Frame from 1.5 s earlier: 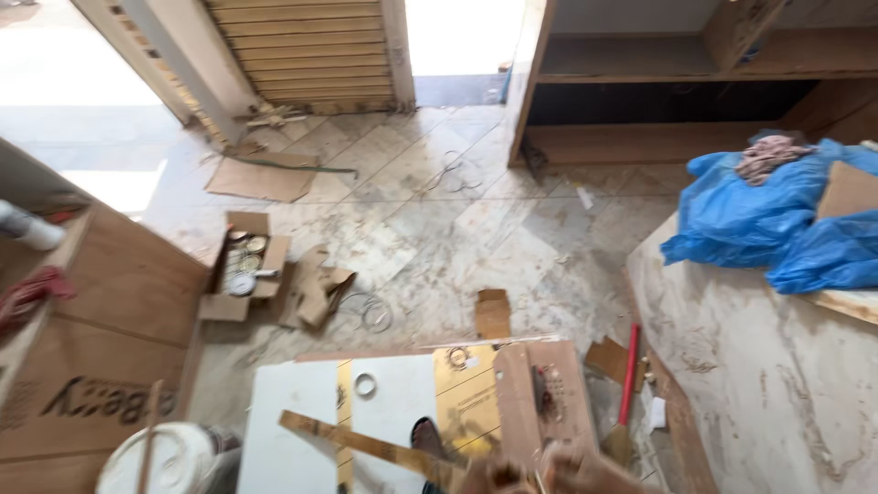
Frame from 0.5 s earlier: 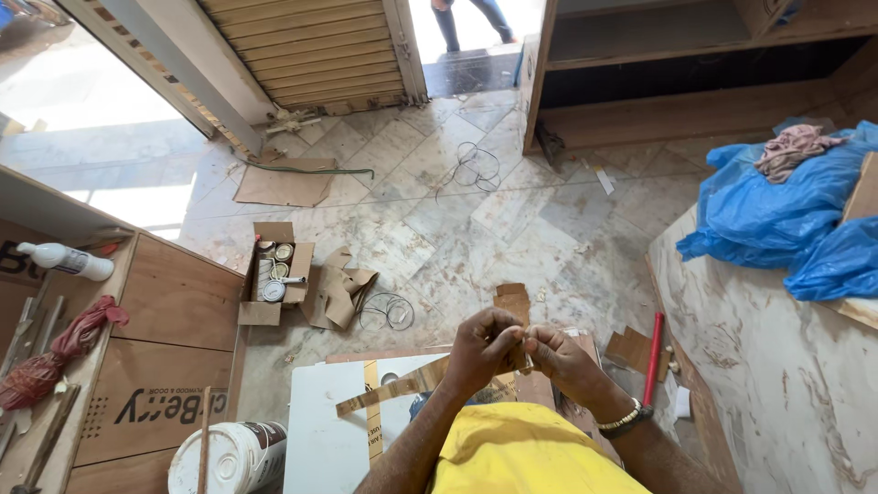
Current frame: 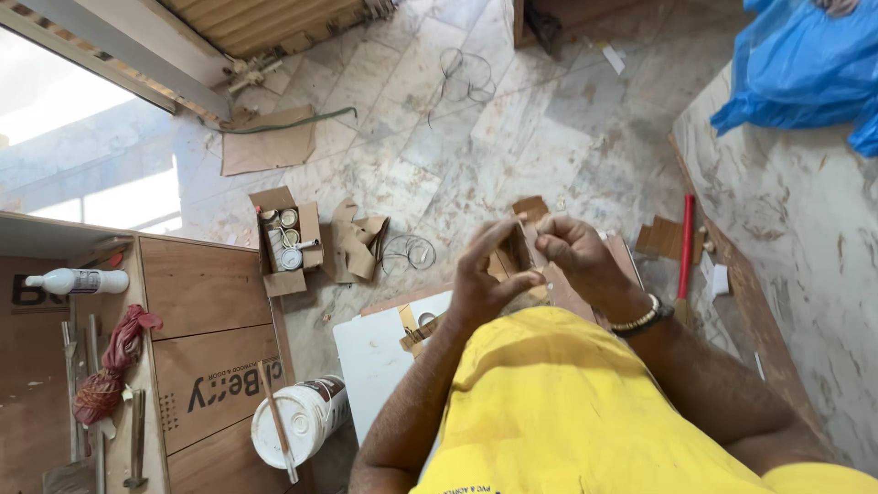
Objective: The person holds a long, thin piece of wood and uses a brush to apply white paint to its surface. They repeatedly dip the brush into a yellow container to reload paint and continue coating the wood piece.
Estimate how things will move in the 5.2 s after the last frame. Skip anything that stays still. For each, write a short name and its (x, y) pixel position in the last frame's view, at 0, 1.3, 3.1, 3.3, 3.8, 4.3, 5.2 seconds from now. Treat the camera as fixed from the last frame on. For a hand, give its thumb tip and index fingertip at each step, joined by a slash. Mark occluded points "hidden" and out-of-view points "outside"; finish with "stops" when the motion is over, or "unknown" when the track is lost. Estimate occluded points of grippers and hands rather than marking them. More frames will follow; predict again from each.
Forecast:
long thin metallic laminate strip: (512, 257) (515, 112) outside outside outside outside outside
white protective film strip: hidden (486, 213) (515, 63) (449, 90) outside outside outside
left hand: (542, 281)/(518, 218) outside/(572, 6) (436, 83)/(444, 86) (366, 109)/(361, 120) outside outside outside
right hand: (541, 243)/(539, 248) (514, 188)/(488, 174) outside outside outside outside outside

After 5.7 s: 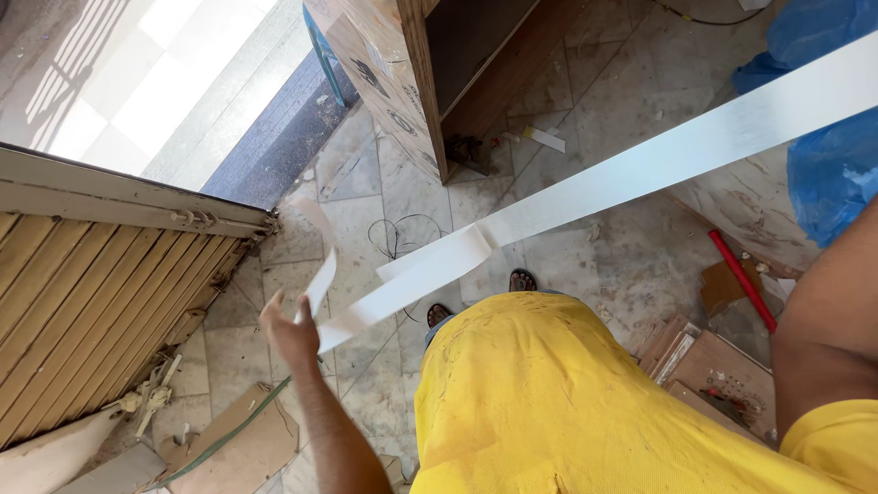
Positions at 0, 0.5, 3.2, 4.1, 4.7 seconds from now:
long thin metallic laminate strip: (723, 117) (731, 153) hidden (463, 309) (502, 325)
white protective film strip: (381, 299) (436, 282) (222, 348) (331, 420) (331, 420)
left hand: (313, 293)/(291, 288) (602, 274)/(589, 220) (228, 338)/(174, 388) (512, 455)/(481, 461) (549, 427)/(517, 437)

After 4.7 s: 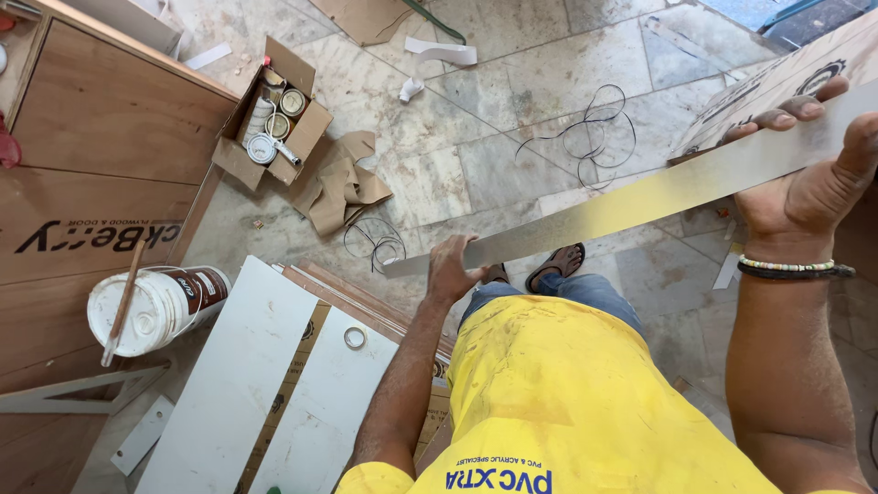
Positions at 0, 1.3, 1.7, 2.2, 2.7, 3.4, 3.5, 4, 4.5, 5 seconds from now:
long thin metallic laminate strip: (624, 207) outside outside outside outside outside outside (810, 211) (795, 166) (877, 144)
left hand: (487, 268)/(475, 237) (658, 232)/(665, 271) (801, 159)/(798, 227) (836, 119)/(857, 185) outside outside/(859, 186) (838, 149)/(824, 207) (711, 261)/(697, 311) (722, 202)/(712, 261) (797, 173)/(778, 223)
right hand: (858, 138)/(827, 119) (843, 232)/(812, 159) outside outside outside outside outside outside (871, 140)/outside outside

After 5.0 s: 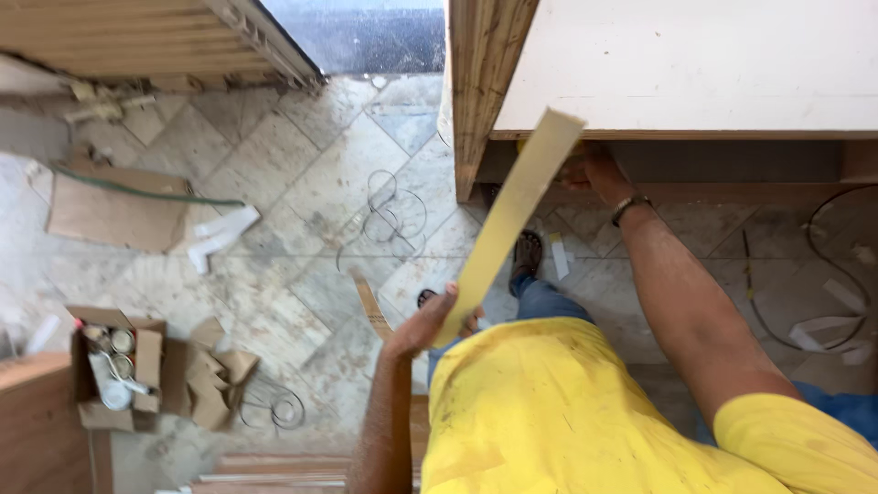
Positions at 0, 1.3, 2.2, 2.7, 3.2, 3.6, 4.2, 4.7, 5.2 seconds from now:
long thin metallic laminate strip: (502, 226) (492, 189) (504, 186) (495, 189) (476, 209) (489, 209) (500, 219) (498, 242) (500, 251)
flat glue spreader stick: hidden hidden (552, 163) (559, 167) (567, 167) (571, 173) (619, 225) (566, 179) (557, 194)
left hand: (450, 280)/(477, 305) (453, 244)/(483, 280) (465, 243)/(494, 276) (451, 241)/(481, 270) (434, 257)/(466, 290) (462, 271)/(494, 296) (465, 276)/(491, 289) (460, 291)/(487, 317) (467, 295)/(496, 314)
right hand: (576, 148)/(569, 155) (562, 127)/(560, 112) (565, 158)/(568, 158) (569, 191)/(564, 186) (574, 183)/(565, 176) (588, 178)/(556, 195) (643, 243)/(595, 240) (580, 212)/(571, 181) (564, 228)/(571, 192)

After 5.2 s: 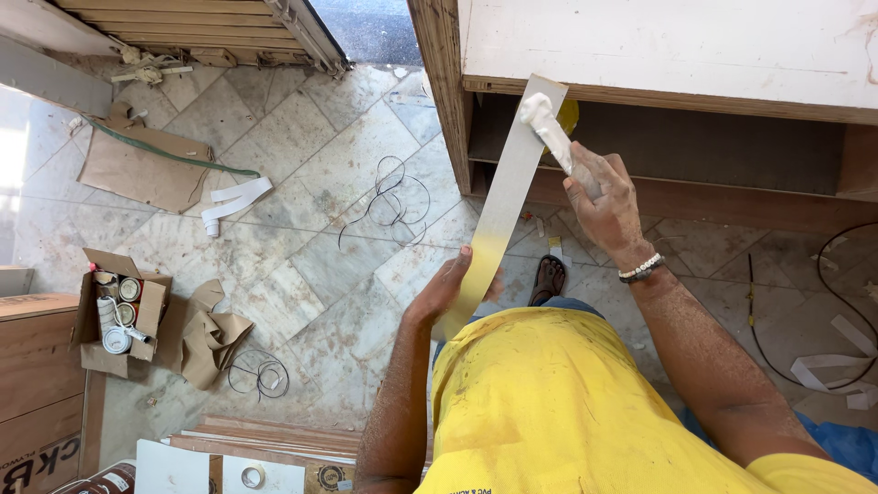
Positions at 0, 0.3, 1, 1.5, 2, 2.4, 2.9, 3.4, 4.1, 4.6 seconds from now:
long thin metallic laminate strip: (502, 206) (501, 203) (520, 189) (511, 171) (501, 173) (500, 176) (501, 179) stops
flat glue spreader stick: (560, 144) (561, 153) (599, 164) (592, 169) (630, 108) (595, 117) (611, 95) (611, 56) (577, 88) (534, 112)
left hand: (466, 243)/(496, 272) (470, 198)/(511, 206) (487, 190)/(523, 193) (478, 184)/(515, 200) (469, 184)/(504, 191) (471, 187)/(506, 201) stops
right hand: (566, 181)/(575, 144) (570, 189)/(574, 151) (617, 199)/(612, 157) (611, 174)/(607, 204) (639, 161)/(641, 135) (594, 144)/(608, 100) (615, 126)/(638, 83) (612, 102)/(636, 60) (596, 134)/(602, 95) (554, 159)/(557, 123)

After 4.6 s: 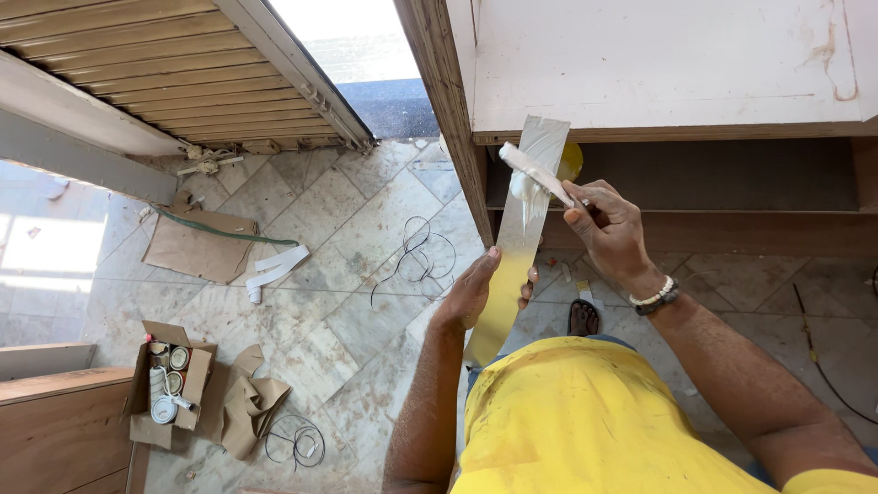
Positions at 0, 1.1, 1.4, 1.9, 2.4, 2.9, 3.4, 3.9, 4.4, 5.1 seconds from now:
long thin metallic laminate strip: (519, 242) (527, 232) (515, 206) (528, 182) (540, 177) (542, 192) (550, 191) (509, 176) (545, 169) (557, 164)
flat glue spreader stick: (545, 178) (537, 189) (550, 205) (526, 203) (535, 192) (559, 182) (591, 119) (540, 191) (612, 94) (583, 177)
left hand: (495, 248)/(527, 256) (510, 227)/(546, 232) (494, 206)/(533, 221) (494, 187)/(536, 213) (501, 174)/(547, 200) (515, 240)/(529, 252) (524, 251)/(540, 252) (500, 238)/(518, 231) (526, 225)/(541, 214) (560, 227)/(554, 193)
right hand: (568, 216)/(566, 185) (570, 213)/(566, 192) (570, 241)/(571, 219) (553, 243)/(544, 213) (557, 230)/(554, 201) (577, 214)/(576, 189) (617, 146)/(605, 139) (554, 228)/(554, 211) (634, 141)/(633, 120) (593, 214)/(599, 196)

